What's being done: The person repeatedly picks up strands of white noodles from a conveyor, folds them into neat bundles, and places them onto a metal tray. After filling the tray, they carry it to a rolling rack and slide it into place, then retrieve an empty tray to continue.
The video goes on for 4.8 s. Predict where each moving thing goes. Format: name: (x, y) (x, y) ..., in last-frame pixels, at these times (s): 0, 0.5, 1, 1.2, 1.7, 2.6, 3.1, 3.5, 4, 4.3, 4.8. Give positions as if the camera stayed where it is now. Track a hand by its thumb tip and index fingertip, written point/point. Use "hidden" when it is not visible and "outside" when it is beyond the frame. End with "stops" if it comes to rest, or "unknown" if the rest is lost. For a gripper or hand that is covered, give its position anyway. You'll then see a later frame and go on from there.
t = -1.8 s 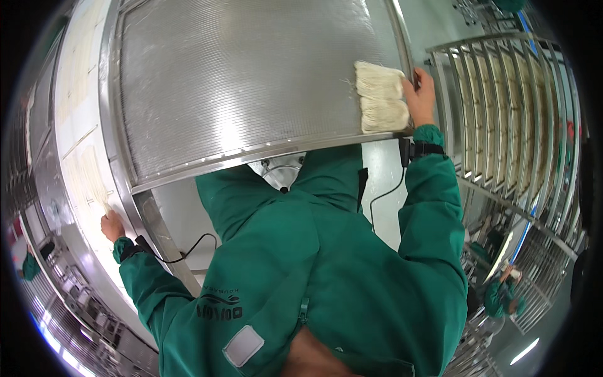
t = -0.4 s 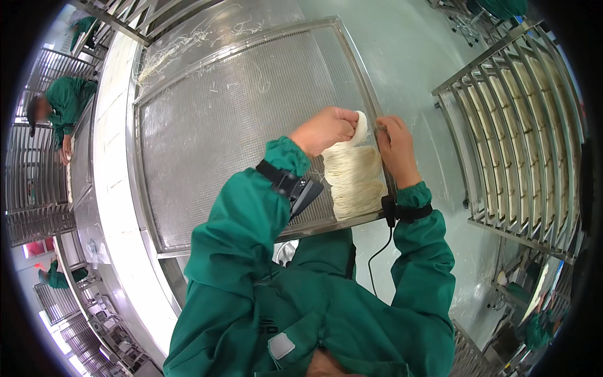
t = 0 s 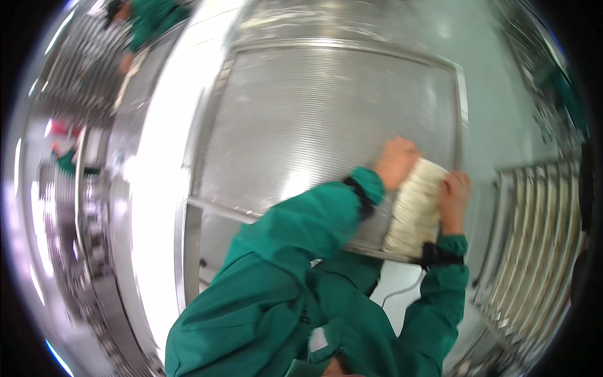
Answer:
white noodle bundle: hidden hidden (188, 107) (216, 98) (389, 111) (430, 146) stops
white noodle bundle: hidden hidden hidden hidden hidden hidden hidden (165, 216) (175, 172) (241, 121) (404, 104)
left hand: (414, 162)/(418, 157) (195, 152)/(183, 144) (193, 123)/(193, 125) (233, 100)/(239, 98) (364, 99)/(366, 95) (420, 129)/(422, 124) (296, 149)/(298, 145) (175, 236)/(153, 225) (178, 188)/(178, 191) (243, 125)/(248, 121) (374, 82)/(376, 84)
right hand: (446, 182)/(447, 178) (459, 183)/(473, 171) (458, 170)/(473, 154) (379, 137)/(394, 103) (427, 136)/(423, 125) (447, 156)/(446, 152) (447, 152)/(457, 132) (474, 166)/(478, 168) (427, 155)/(442, 143) (280, 152)/(293, 100) (441, 122)/(437, 115)

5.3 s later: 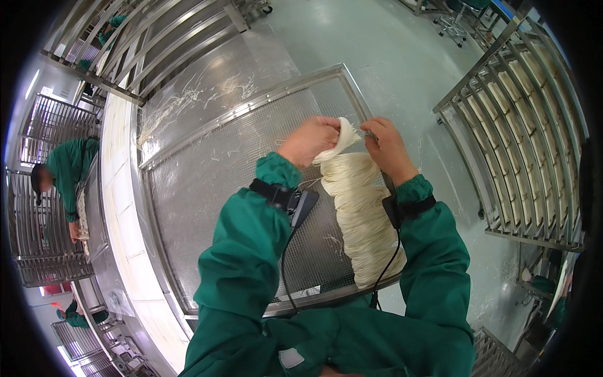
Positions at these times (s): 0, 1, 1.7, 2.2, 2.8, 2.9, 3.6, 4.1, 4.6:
white noodle bundle: hidden hidden (135, 224) (251, 115) (319, 107) (330, 107) (325, 111) stops
white noodle bundle: hidden hidden hidden hidden hidden hidden hidden (168, 318) (166, 296)
left hand: (339, 132)/(348, 129) (175, 253)/(170, 252) (144, 229)/(148, 230) (223, 115)/(227, 112) (311, 104)/(317, 98) (330, 103)/(336, 99) (296, 123)/(295, 119) (188, 330)/(171, 327) (177, 305)/(177, 305)
right hand: (371, 137)/(364, 126) (370, 130)/(369, 104) (331, 136)/(333, 100) (290, 111)/(277, 97) (356, 111)/(350, 97) (359, 110)/(354, 97) (360, 101)/(359, 82) (377, 123)/(383, 103) (316, 238)/(311, 215)

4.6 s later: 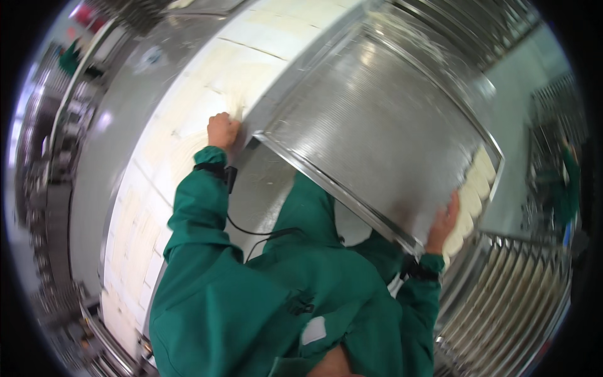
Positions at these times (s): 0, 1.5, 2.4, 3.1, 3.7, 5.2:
white noodle bundle: (233, 104) (411, 235) stops
white noodle bundle: hidden hidden (243, 69) (418, 164) (431, 210) (423, 213)
left hand: (234, 122)/(229, 122) (412, 221)/(418, 219) (243, 85)/(229, 81) (424, 161)/(426, 162) (430, 209)/(430, 208) (177, 168)/(172, 168)
right hand: (440, 205)/(453, 192) (420, 249)/(425, 242) (421, 252)/(427, 245) (407, 182)/(428, 162) (437, 230)/(444, 216) (435, 225)/(438, 220)

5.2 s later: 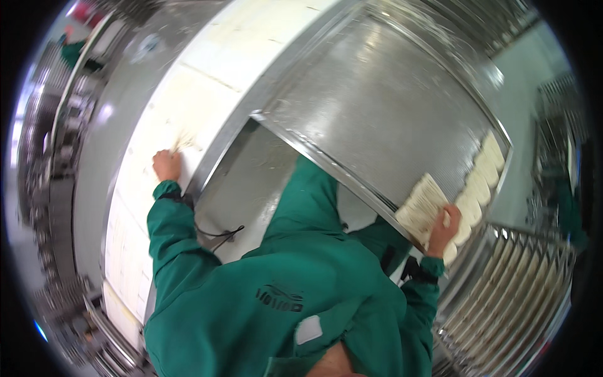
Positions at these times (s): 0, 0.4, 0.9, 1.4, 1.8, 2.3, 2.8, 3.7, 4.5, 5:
white noodle bundle: (180, 143) (314, 99) (433, 149) (456, 181) (442, 179) stops
white noodle bundle: hidden hidden hidden hidden hidden hidden (248, 56) (449, 139) (456, 160) (456, 156)
left hand: (175, 153)/(169, 154) (310, 105)/(313, 101) (417, 121)/(415, 124) (456, 182)/(456, 184) (435, 161)/(439, 157) (242, 110)/(228, 87) (241, 82)/(239, 84) (434, 117)/(434, 116) (444, 139)/(446, 138) (240, 65)/(222, 48)
right hand: (442, 212)/(445, 207) (388, 173)/(415, 143) (451, 174)/(450, 167) (463, 198)/(468, 187) (452, 194)/(453, 189) (465, 209)/(467, 206) (446, 180)/(449, 175) (459, 166)/(461, 155) (463, 178)/(466, 173) (471, 188)/(472, 185)

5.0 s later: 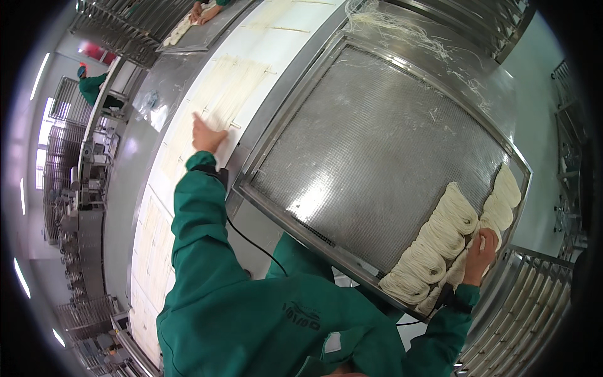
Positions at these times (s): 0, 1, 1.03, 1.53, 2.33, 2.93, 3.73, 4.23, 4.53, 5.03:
white noodle bundle: (226, 102) (446, 145) (444, 149) (475, 185) (468, 185) stops
white noodle bundle: hidden hidden hidden hidden hidden (297, 32) (461, 135) (489, 167) (474, 163) (480, 162)
left hand: (225, 127)/(206, 112) (435, 120)/(438, 119) (433, 126)/(435, 125) (481, 184)/(481, 183) (325, 84)/(320, 79) (297, 49)/(293, 54) (446, 108)/(444, 110) (490, 155)/(491, 156) (468, 138)/(469, 137) (283, 156)/(282, 146)
right hand: (479, 235)/(481, 232) (467, 175)/(471, 163) (469, 178)/(472, 167) (489, 203)/(493, 191) (490, 215)/(493, 209) (482, 189)/(485, 181) (483, 165)/(484, 152) (499, 181)/(501, 172) (489, 174)/(488, 173) (497, 198)/(504, 188)

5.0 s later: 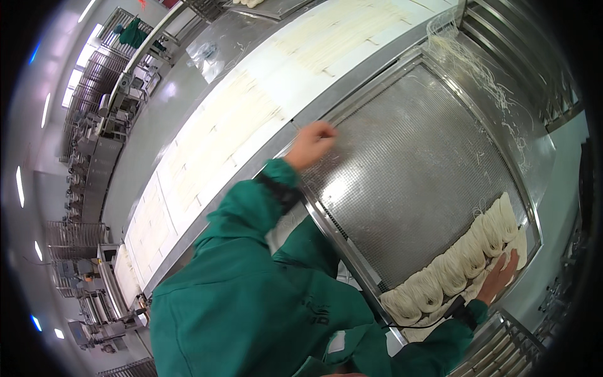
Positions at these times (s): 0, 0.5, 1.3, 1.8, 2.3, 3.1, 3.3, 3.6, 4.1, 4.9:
white noodle bundle: hidden (270, 105) (364, 228) (377, 264) stops
white noodle bundle: hidden hidden hidden hidden hidden (337, 81) (390, 153) (411, 200) (409, 238) (406, 245)
left hand: (332, 145)/(334, 136) (269, 118)/(264, 114) (355, 197)/(354, 198) (378, 279)/(388, 275) (370, 229)/(381, 223) (343, 105)/(341, 111) (400, 175)/(405, 180) (401, 179)/(405, 181) (402, 252)/(408, 246) (363, 126)/(363, 115)
right hand: (505, 256)/(514, 249) (466, 261)/(474, 253) (392, 269)/(396, 255) (392, 288)/(396, 283) (389, 283)/(391, 280) (401, 278)/(414, 270) (404, 245)/(441, 233) (416, 242)/(430, 226) (426, 270)/(433, 258) (428, 282)/(433, 278)

